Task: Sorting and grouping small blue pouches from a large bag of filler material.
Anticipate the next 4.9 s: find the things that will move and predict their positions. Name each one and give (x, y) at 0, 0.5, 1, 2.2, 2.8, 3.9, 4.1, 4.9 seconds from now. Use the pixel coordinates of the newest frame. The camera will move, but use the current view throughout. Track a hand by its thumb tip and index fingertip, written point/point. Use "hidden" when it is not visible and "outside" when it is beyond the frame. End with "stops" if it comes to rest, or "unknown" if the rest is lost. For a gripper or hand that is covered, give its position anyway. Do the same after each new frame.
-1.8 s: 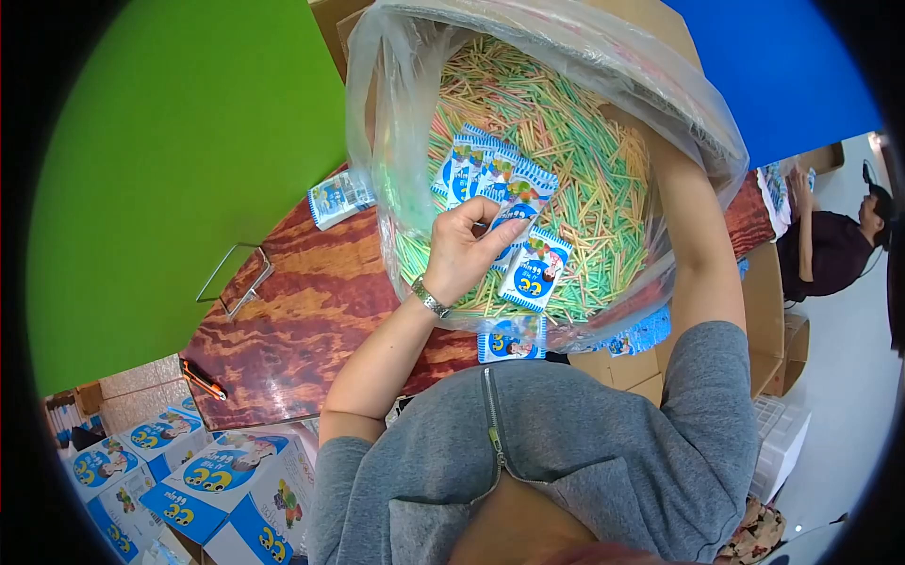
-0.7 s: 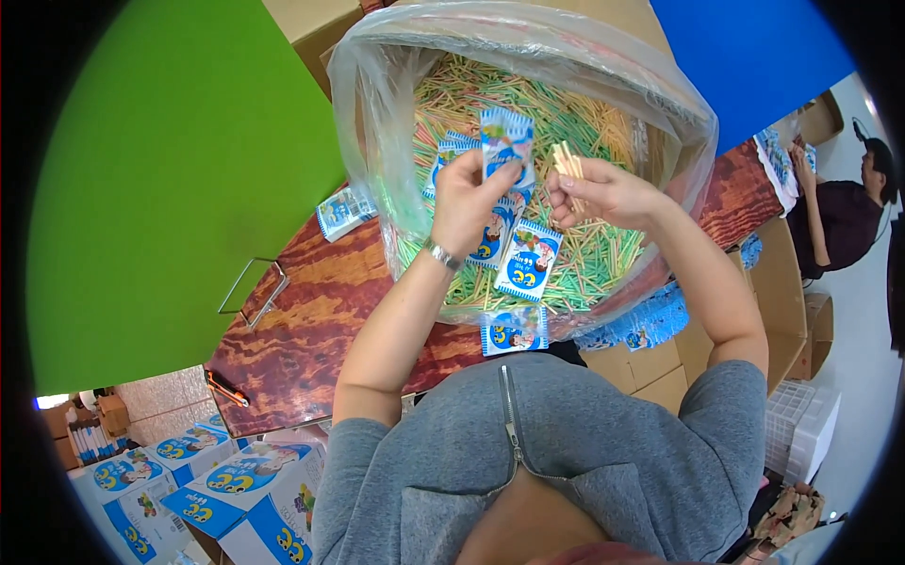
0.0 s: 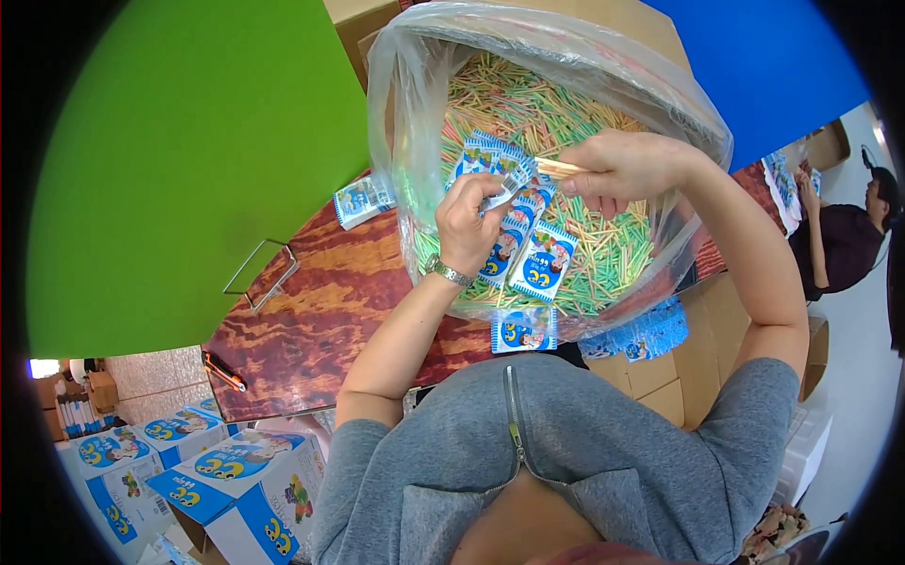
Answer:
blue and white candy pouch: (509, 182) (519, 190) (496, 191) (499, 215) hidden hidden hidden hidden
stack of blue candy pouches: (489, 158) (489, 158) (489, 158) (490, 179) (492, 201) (476, 218) (485, 225) (492, 235)
left hand: (510, 195)/(495, 190) (509, 201)/(505, 189) (499, 196)/(512, 195) (494, 237)/(471, 204) (494, 234)/(448, 181) (510, 253)/(447, 186) (509, 251)/(442, 189) (505, 260)/(451, 190)
right hand: (565, 183)/(583, 189) (565, 187)/(582, 171) (514, 194)/(474, 130) (522, 163)/(519, 137) (494, 174)/(494, 153) (482, 204)/(475, 161) (498, 201)/(482, 165) (504, 265)/(492, 189)

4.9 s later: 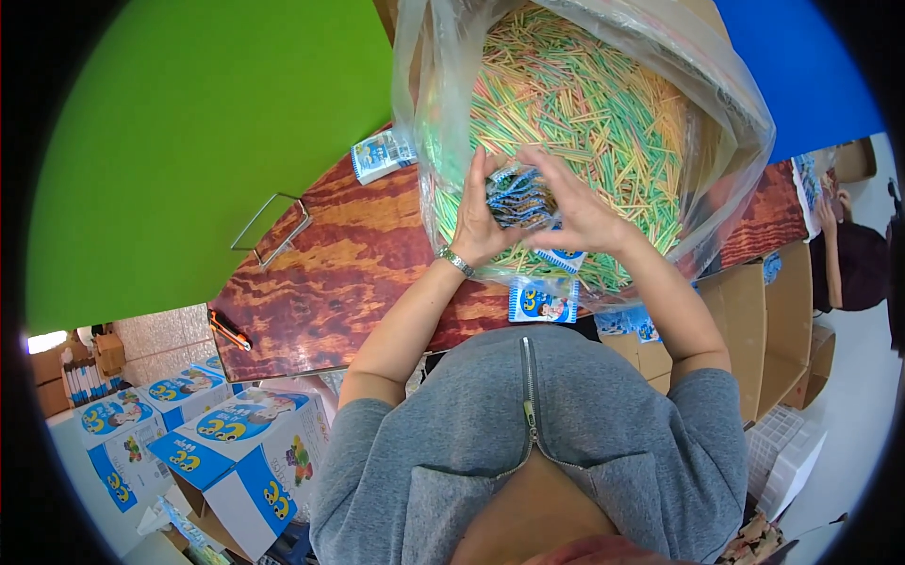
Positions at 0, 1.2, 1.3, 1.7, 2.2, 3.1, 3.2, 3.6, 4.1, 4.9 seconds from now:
stack of blue candy pouches: (519, 196) (708, 342) (690, 349) (647, 331) (652, 328) hidden hidden hidden hidden hidden
blue and white candy pouch: (563, 256) (563, 256) (563, 256) (563, 256) (563, 256) (570, 229) (573, 226) (583, 217) (574, 207) (570, 201)
left hand: (529, 225)/(477, 147) (655, 333)/(720, 293) (655, 327)/(713, 282) (584, 292)/(606, 234) (569, 282)/(589, 226) (557, 239)/(559, 214) (557, 234)/(558, 207) (570, 216)/(568, 198) (564, 217)/(563, 217) (570, 214)/(550, 214)
right hand: (529, 230)/(523, 148) (670, 347)/(717, 324) (665, 355)/(701, 336) (625, 336)/(659, 325) (626, 329)/(658, 332) (587, 212)/(599, 206) (596, 211)/(601, 203) (609, 189)/(612, 178) (580, 199)/(587, 191) (635, 147)/(643, 130)

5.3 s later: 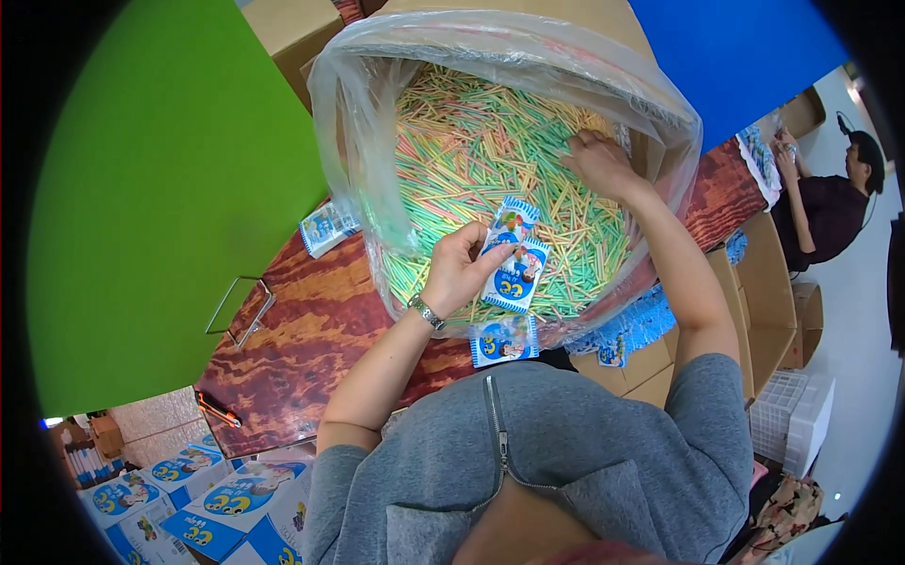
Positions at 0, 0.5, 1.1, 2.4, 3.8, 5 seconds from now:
blue and white candy pouch: (508, 234) (520, 154) (480, 193) (439, 194) (421, 189) (421, 189)
bunch of green candy sticks: hidden (567, 187) (521, 167) hidden hidden hidden
blue and white candy pouch: (518, 278) (518, 278) (518, 278) (511, 269) (493, 222) (457, 188)
left hand: (506, 250)/(497, 247) (525, 164)/(535, 159) (480, 207)/(464, 212) (443, 196)/(429, 190) (498, 241)/(480, 246) (476, 200)/(462, 204)
right hand: (566, 162)/(577, 151) (553, 181)/(549, 196) (524, 182)/(541, 184) (536, 250)/(546, 235) (549, 141)/(565, 132) (520, 185)/(513, 188)

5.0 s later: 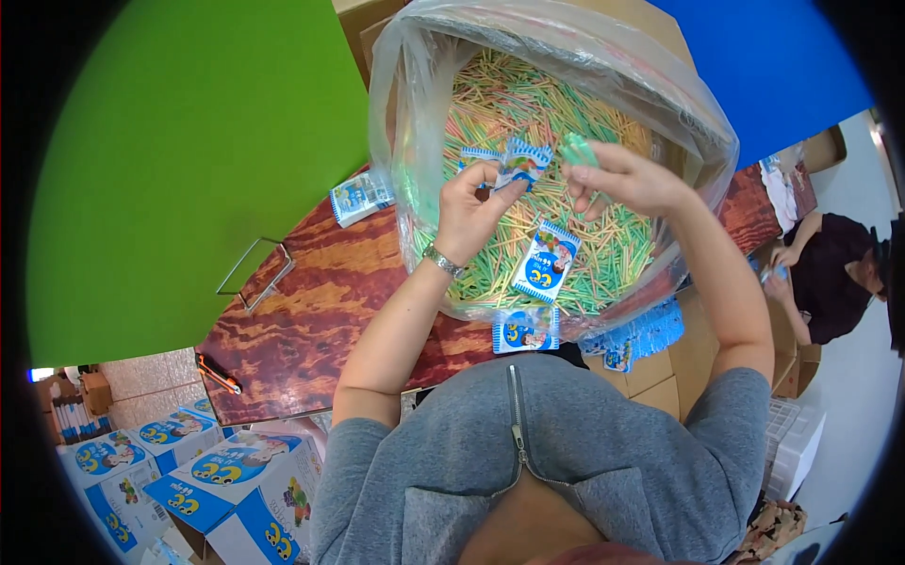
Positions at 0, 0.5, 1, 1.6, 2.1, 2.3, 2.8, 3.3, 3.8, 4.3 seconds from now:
blue and white candy pouch: (520, 168) (510, 177) (510, 191) (499, 190) (497, 189) (500, 197) (501, 199) (501, 199) (476, 191) (481, 185)
bunch of green candy sticks: (578, 153) (541, 150) (550, 176) (543, 175) (540, 175) (546, 182) (548, 180) hidden hidden hidden
left hand: (521, 186)/(507, 188) (517, 193)/(496, 188) (514, 198)/(500, 190) (515, 200)/(496, 196) (514, 201)/(495, 199) (511, 203)/(496, 197) (505, 203)/(497, 193) (507, 221)/(505, 206) (494, 229)/(499, 211) (509, 223)/(507, 207)
right hand: (569, 176)/(560, 180) (559, 174)/(522, 130) (575, 191)/(538, 150) (574, 178)/(515, 143) (567, 181)/(519, 141) (569, 194)/(513, 154) (572, 193)/(523, 151) (532, 205)/(496, 142) (518, 196)/(530, 179) (573, 230)/(566, 214)

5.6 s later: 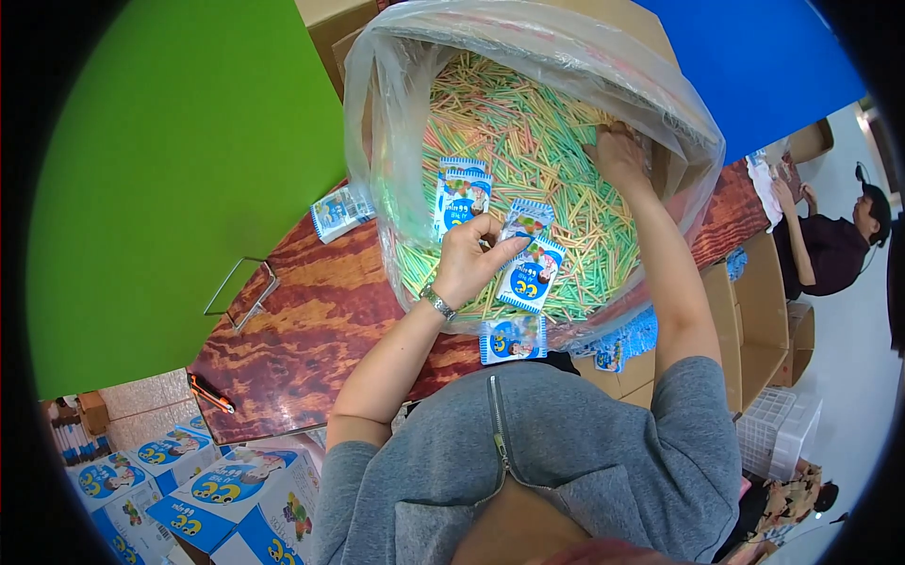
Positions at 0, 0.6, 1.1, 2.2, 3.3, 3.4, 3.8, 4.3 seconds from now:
blue and white candy pouch: (522, 229) (514, 218) (515, 211) (494, 228) (482, 218) (483, 216) stops
bunch of green candy sticks: hidden (595, 157) (553, 207) hidden (513, 200) stops
left hand: (522, 244)/(502, 246) (516, 233)/(498, 232) (521, 237)/(516, 223) (496, 239)/(481, 235) (492, 232)/(474, 224) (493, 232)/(477, 223) (492, 224)/(474, 221) (488, 218)/(469, 222)
right hand: (588, 152)/(602, 140) (590, 145)/(574, 151) (543, 223)/(531, 222) (580, 162)/(590, 153) (535, 210)/(540, 188) (535, 214)/(542, 190) (529, 202)/(540, 181) (529, 206)/(543, 189)

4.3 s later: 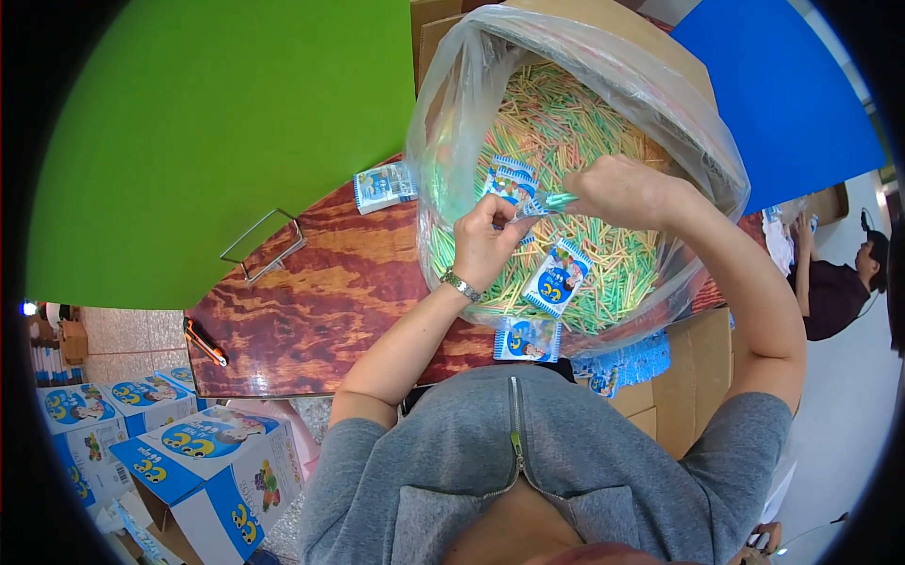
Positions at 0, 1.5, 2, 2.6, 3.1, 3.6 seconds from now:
blue and white candy pouch: (557, 277) (563, 266) (572, 246) (540, 232) (542, 236) (548, 231)
left hand: (530, 219)/(512, 218) (516, 252)/(525, 239) (554, 250)/(549, 242) (535, 248)/(514, 249) (536, 252)/(512, 252) (541, 248)/(519, 247)
right hand: (575, 212)/(589, 200) (574, 260)/(586, 247) (580, 229)/(580, 216) (592, 191)/(586, 178) (627, 188)/(635, 166) (631, 172)/(644, 158)

